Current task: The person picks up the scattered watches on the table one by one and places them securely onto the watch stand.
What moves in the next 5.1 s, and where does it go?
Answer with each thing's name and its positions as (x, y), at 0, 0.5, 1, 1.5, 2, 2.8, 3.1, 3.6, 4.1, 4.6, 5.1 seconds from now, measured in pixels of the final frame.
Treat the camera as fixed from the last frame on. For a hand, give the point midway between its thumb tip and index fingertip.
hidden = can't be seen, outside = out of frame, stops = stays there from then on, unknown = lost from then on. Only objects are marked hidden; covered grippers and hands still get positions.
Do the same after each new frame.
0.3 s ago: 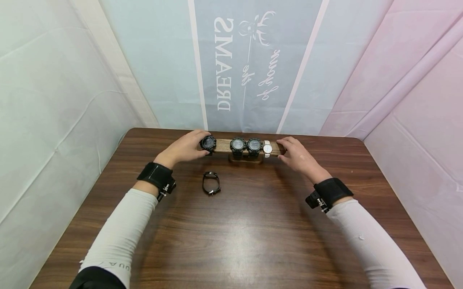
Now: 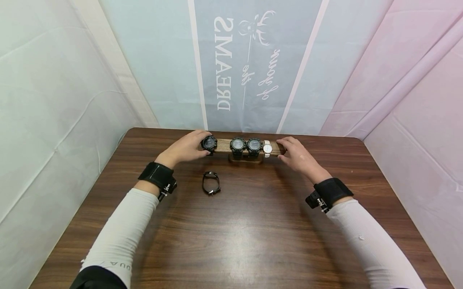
black digital sports watch: (210, 143) (211, 143) (213, 143) (214, 143) (216, 143) (219, 144) stops
left hand: (213, 144) (215, 144) (217, 145) (218, 145) (220, 145) (223, 145) (224, 145) (225, 145) (226, 145) (226, 145) (219, 147)

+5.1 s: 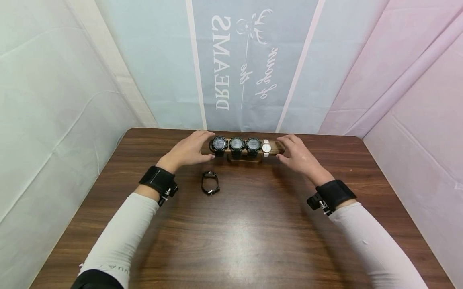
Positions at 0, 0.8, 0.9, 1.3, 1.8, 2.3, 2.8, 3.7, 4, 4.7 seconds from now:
black analog watch with dark dial: (210, 182) (210, 182) (210, 182) (210, 182) (210, 182) (207, 183) (211, 185) (227, 179) (231, 179) (236, 178)
left hand: (217, 146) (205, 163) (205, 166) (204, 174) (206, 178) (205, 176) (213, 174) (227, 172) (231, 171) (233, 174)
right hand: (281, 148) (273, 153) (272, 155) (264, 164) (257, 171) (254, 173) (253, 174) (245, 174) (241, 175) (240, 176)

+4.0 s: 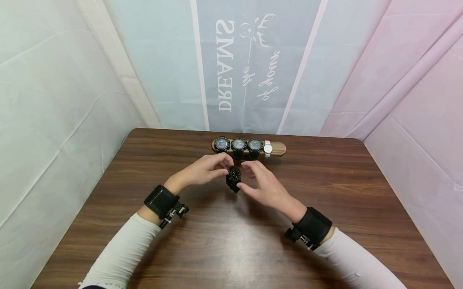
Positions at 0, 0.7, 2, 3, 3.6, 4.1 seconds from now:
black analog watch with dark dial: (234, 178) (238, 178) (245, 176) (256, 176) (265, 175) (271, 172)
left hand: (233, 170) (236, 173) (243, 181) (234, 170) (217, 152) (215, 146)
right hand: (243, 175) (243, 176) (247, 175) (258, 176) (265, 175) (272, 173)

